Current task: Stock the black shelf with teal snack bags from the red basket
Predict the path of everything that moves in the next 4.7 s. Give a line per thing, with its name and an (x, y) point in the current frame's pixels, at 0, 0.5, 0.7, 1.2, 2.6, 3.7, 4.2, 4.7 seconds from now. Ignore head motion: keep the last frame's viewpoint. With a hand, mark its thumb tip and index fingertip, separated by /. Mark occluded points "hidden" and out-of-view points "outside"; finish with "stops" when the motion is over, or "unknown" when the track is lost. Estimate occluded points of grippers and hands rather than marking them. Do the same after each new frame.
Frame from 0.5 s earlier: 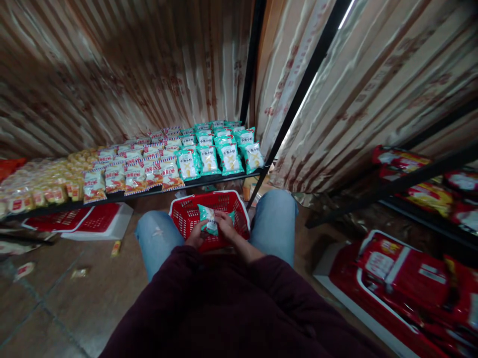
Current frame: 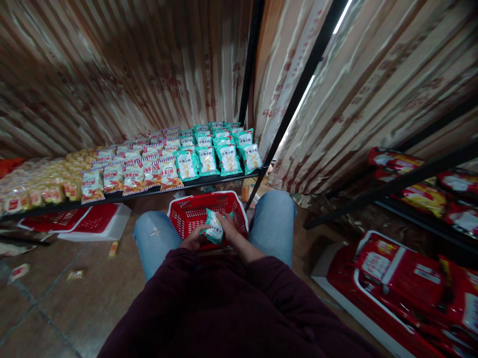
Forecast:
teal snack bag: (212, 227) (213, 220) (209, 216) (200, 223) (203, 219) (199, 223) (200, 222) (209, 220)
left hand: (211, 226)/(214, 228) (203, 218)/(205, 216) (200, 219)/(199, 215) (188, 216)/(192, 217) (200, 219)/(199, 220) (201, 219)/(203, 218) stops

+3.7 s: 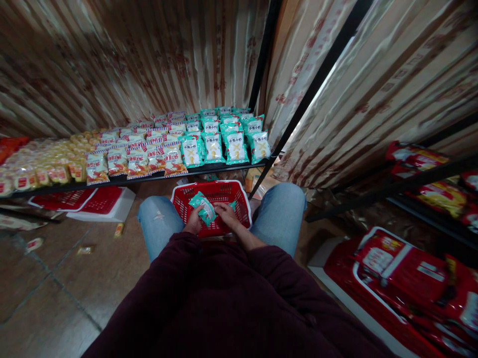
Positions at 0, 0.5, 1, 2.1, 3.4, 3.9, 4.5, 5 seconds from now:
teal snack bag: (203, 209) (203, 209) (213, 207) (209, 205) (209, 195) (210, 170) (214, 150) (213, 149)
left hand: (204, 206)/(206, 205) (204, 206)/(206, 205) (203, 206)/(207, 206) (211, 204)/(210, 203) (207, 199)/(205, 199) (204, 171)/(202, 169) (207, 152)/(201, 149) (212, 153)/(205, 147)
right hand: (215, 209)/(212, 206) (214, 212)/(212, 204) (212, 211)/(213, 204) (216, 205)/(215, 205) (216, 203)/(216, 198) (217, 175)/(218, 167) (218, 162)/(221, 147) (219, 161)/(222, 147)

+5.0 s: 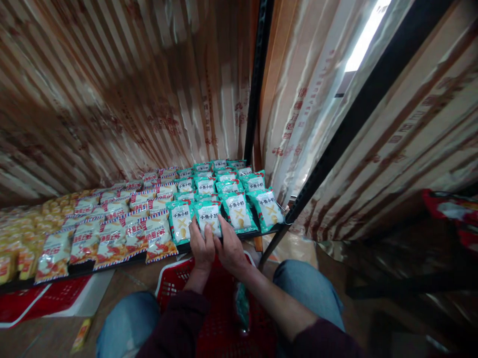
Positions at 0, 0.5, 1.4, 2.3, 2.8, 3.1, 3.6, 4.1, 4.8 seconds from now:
teal snack bag: (208, 219) (208, 219) (211, 220) (213, 220) (215, 217) (217, 217) stops
left hand: (207, 226)/(198, 215) (210, 230)/(200, 216) (215, 230)/(203, 216) (217, 235)/(209, 219) (221, 231)/(218, 215) (222, 230)/(218, 214) (224, 230)/(220, 214) (226, 230)/(220, 214) (225, 234)/(219, 217)
right hand: (218, 236)/(219, 216) (217, 235)/(220, 216) (219, 233)/(218, 217) (240, 221)/(244, 204) (239, 217)/(244, 201) (238, 217)/(242, 202) (236, 223)/(240, 207) (236, 222)/(238, 207) (234, 224)/(235, 209)

